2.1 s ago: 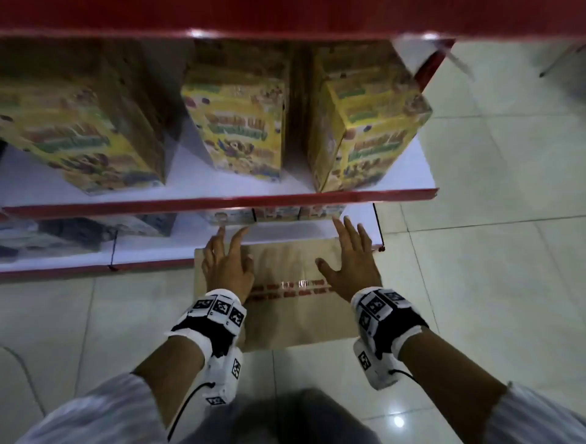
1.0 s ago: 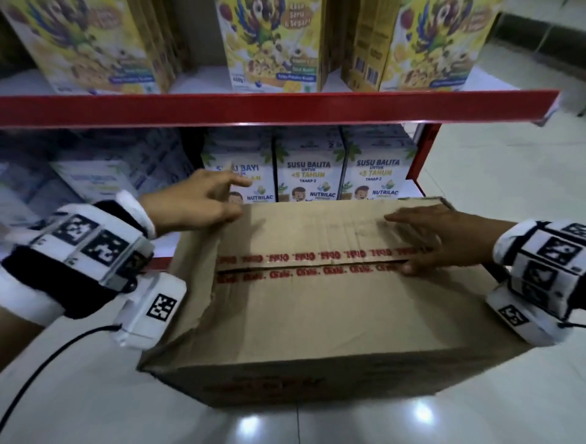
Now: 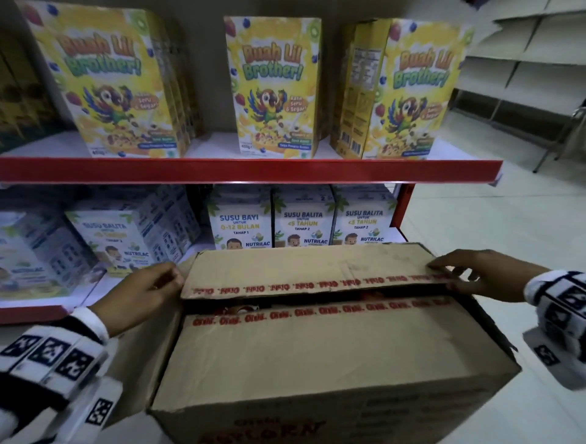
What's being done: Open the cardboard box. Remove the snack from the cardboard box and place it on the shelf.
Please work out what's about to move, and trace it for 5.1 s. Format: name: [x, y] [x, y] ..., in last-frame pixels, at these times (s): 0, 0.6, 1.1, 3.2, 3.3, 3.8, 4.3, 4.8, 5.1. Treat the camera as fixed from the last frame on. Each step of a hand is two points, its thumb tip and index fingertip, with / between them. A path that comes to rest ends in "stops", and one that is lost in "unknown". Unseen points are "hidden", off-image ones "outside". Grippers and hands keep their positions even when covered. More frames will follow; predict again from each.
brown cardboard box: [325, 339] [329, 318] [329, 334] [324, 387] [328, 367] stops
green Chitato Lite bag: hidden hidden hidden [305, 375] [305, 375] [305, 375] [308, 255] [312, 241] [287, 241]
red Qtela chips bag: hidden [379, 362] [379, 362] [379, 362] [379, 362] [379, 362] [379, 362] [379, 362] [384, 343]
left hand: [182, 280]/[180, 292] [196, 236]/[206, 242] [189, 255]/[185, 226] unknown
right hand: [448, 286]/[427, 269] [417, 227]/[416, 234] [423, 239]/[424, 223] [482, 420]/[462, 400] [410, 354]/[403, 346] [302, 310]/[319, 316] [342, 231]/[338, 209] [328, 242]/[326, 228] [392, 331]/[376, 299]

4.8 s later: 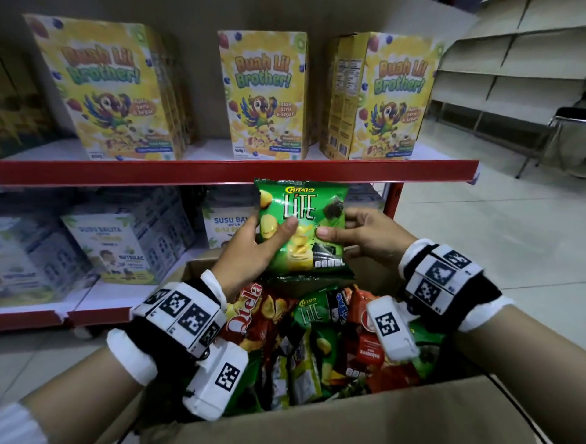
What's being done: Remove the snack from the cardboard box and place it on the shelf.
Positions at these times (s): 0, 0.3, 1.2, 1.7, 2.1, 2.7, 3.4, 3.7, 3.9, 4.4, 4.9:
green Chitato Lite bag: [301, 229] [278, 231] [273, 220] [246, 199] [145, 204] [135, 205] [214, 164] [249, 148] [254, 148] [253, 153] [227, 12]
red Qtela chips bag: [366, 334] [374, 331] [335, 222] [306, 218] [209, 219] [200, 221] [275, 180] [293, 172] [295, 169] [287, 165] [270, 13]
red Qtela chips bag: [252, 316] [252, 316] [252, 316] [252, 316] [252, 316] [245, 299] [354, 171] [361, 166] [366, 163] [338, 158] outside
left hand: [289, 211]/[287, 214] [271, 225]/[254, 210] [281, 217]/[282, 228] [281, 232]/[276, 211] [187, 232]/[195, 212] [179, 238]/[184, 218] [257, 192]/[250, 171] [270, 166]/[274, 162] [267, 163]/[271, 153] [259, 165]/[264, 158] [236, 21]/[245, 55]
right hand: [317, 232]/[315, 221] [382, 320]/[366, 292] [347, 191]/[362, 165] [318, 202]/[319, 187] [268, 235]/[267, 245] [267, 304]/[264, 276] [363, 193]/[346, 181] [357, 196]/[339, 181] [356, 190]/[346, 176] [336, 184]/[333, 176] [342, 39]/[333, 66]

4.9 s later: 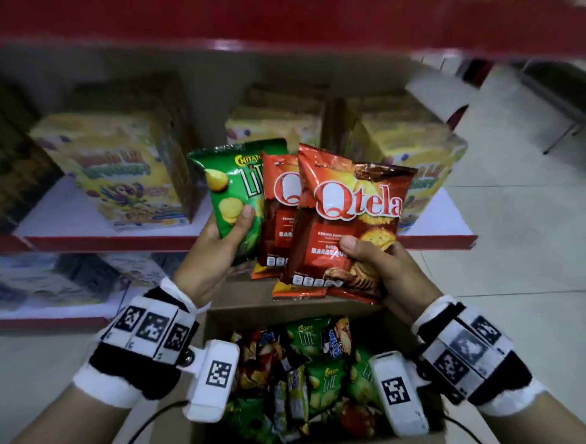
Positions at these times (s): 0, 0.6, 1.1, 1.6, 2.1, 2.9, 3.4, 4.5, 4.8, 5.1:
green Chitato Lite bag: [238, 197] hidden hidden hidden hidden hidden hidden hidden hidden outside

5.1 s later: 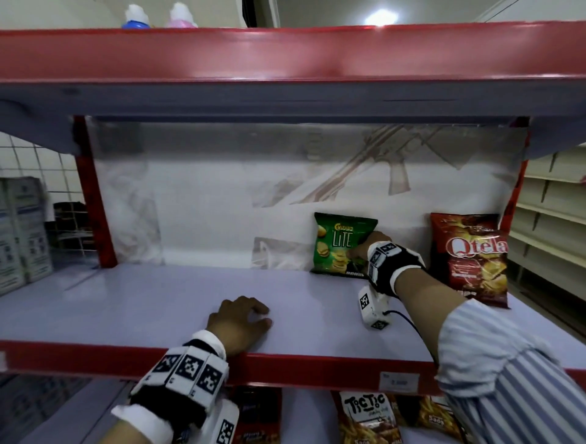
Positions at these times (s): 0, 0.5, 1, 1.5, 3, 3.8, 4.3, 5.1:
left hand: [271, 318]/[269, 308] [268, 314]/[269, 309] [265, 306]/[270, 311] [267, 347]/[275, 341] outside outside outside outside
right hand: [347, 258]/[361, 245] [362, 258]/[363, 247] [375, 232]/[382, 235] [378, 343]/[385, 350] outside outside outside outside

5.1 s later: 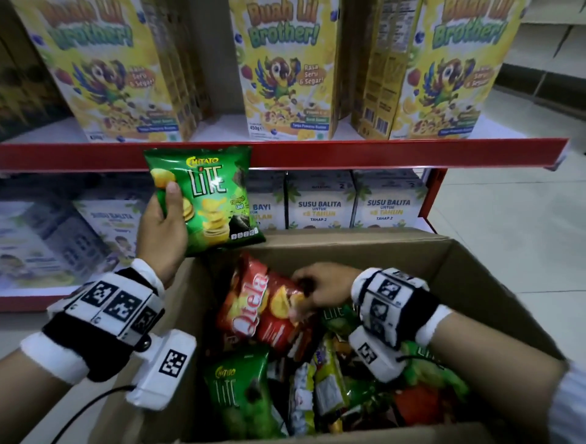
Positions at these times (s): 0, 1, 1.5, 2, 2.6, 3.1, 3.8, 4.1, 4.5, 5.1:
green Chitato Lite bag: [207, 199] [181, 178] [160, 174] [179, 170] [238, 125] [277, 43] [260, 65] outside hidden hidden
red Qtela chips bag: [263, 307] [253, 190] [232, 192] [249, 185] [304, 140] [351, 54] [302, 70] outside hidden hidden
green Chitato Lite bag: [241, 392] [241, 392] [236, 385] [357, 191] [401, 130] [466, 51] [374, 85] outside hidden hidden
left hand: [166, 180]/[176, 182] [239, 203]/[204, 174] [220, 203]/[188, 176] [239, 197]/[214, 170] [304, 151]/[275, 125] [350, 81]/[318, 65] [310, 95]/[283, 97] outside/[279, 31] unknown
right hand: [292, 312]/[288, 286] [293, 280]/[292, 267] [250, 389]/[243, 345] [381, 162]/[362, 147] [397, 130]/[393, 120] [470, 69]/[437, 73] [372, 96]/[366, 112] outside/[381, 34] unknown

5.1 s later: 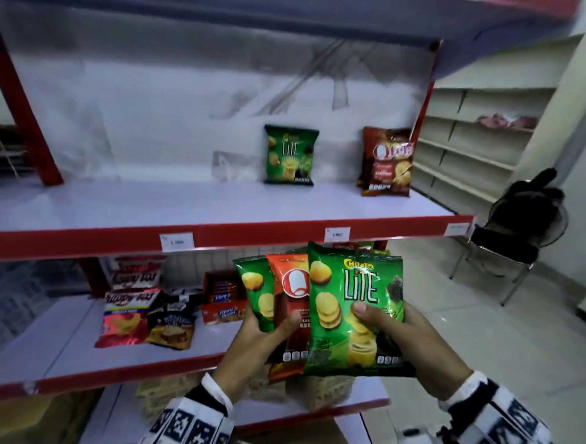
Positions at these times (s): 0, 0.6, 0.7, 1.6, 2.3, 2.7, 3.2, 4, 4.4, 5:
green Chitato Lite bag: [258, 291] [208, 173] [193, 157] [234, 124] [290, 146] [304, 149] [301, 156] [294, 167] [294, 167] hidden
red Qtela chips bag: [290, 311] [269, 188] [255, 171] [289, 144] [403, 174] [406, 163] [406, 163] [406, 163] [406, 163] hidden
green Chitato Lite bag: [357, 311] [388, 151] [367, 125] [322, 146] [322, 146] [322, 146] [322, 146] [322, 146] [322, 146] hidden
left hand: [303, 328]/[284, 286] [259, 201]/[234, 174] [247, 180]/[217, 158] [280, 151]/[249, 129] [306, 156]/[287, 143] [309, 162]/[297, 150] [270, 184]/[254, 174] [258, 190]/[250, 204] [270, 235]/[267, 237] [283, 397]/[282, 389]
right hand: [360, 316]/[347, 299] [383, 156]/[385, 143] [353, 127]/[366, 116] [329, 106]/[323, 112] [411, 177]/[413, 166] [394, 128]/[416, 101] [316, 144]/[318, 129] [324, 124]/[328, 121] [328, 219]/[330, 220] [326, 390]/[324, 375]

